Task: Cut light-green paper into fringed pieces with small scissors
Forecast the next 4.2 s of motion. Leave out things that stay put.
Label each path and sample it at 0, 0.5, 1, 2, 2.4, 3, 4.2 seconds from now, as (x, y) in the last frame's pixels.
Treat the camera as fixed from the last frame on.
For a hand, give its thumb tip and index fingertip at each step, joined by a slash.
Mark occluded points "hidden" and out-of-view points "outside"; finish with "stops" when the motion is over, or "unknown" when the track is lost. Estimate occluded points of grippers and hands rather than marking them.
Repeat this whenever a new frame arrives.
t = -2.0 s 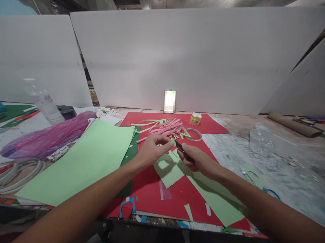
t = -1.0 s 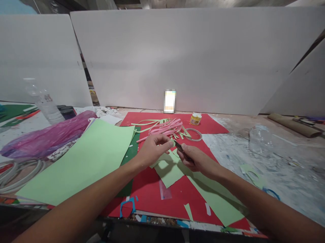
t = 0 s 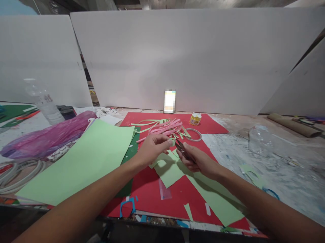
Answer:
small scissors: (183, 150) (184, 143) (191, 146) (194, 147) stops
small light-green paper ring cutout: (173, 142) (170, 139) (173, 146) (181, 144) (194, 133) (190, 140) (180, 154)
bundle of pink paper strips: (167, 128) (167, 128) (167, 128) (167, 128) (167, 128) (162, 119) (138, 116)
left hand: (175, 142)/(173, 148) (170, 137)/(170, 142) (171, 144)/(172, 148) (154, 160)/(156, 155) (150, 146)/(151, 143) (148, 126)/(147, 118) (159, 139)/(159, 138)
right hand: (182, 142)/(184, 159) (184, 141)/(183, 150) (183, 149)/(182, 142) (182, 144)/(181, 147) (196, 133)/(197, 137) (193, 141)/(192, 145) (184, 153)/(184, 156)

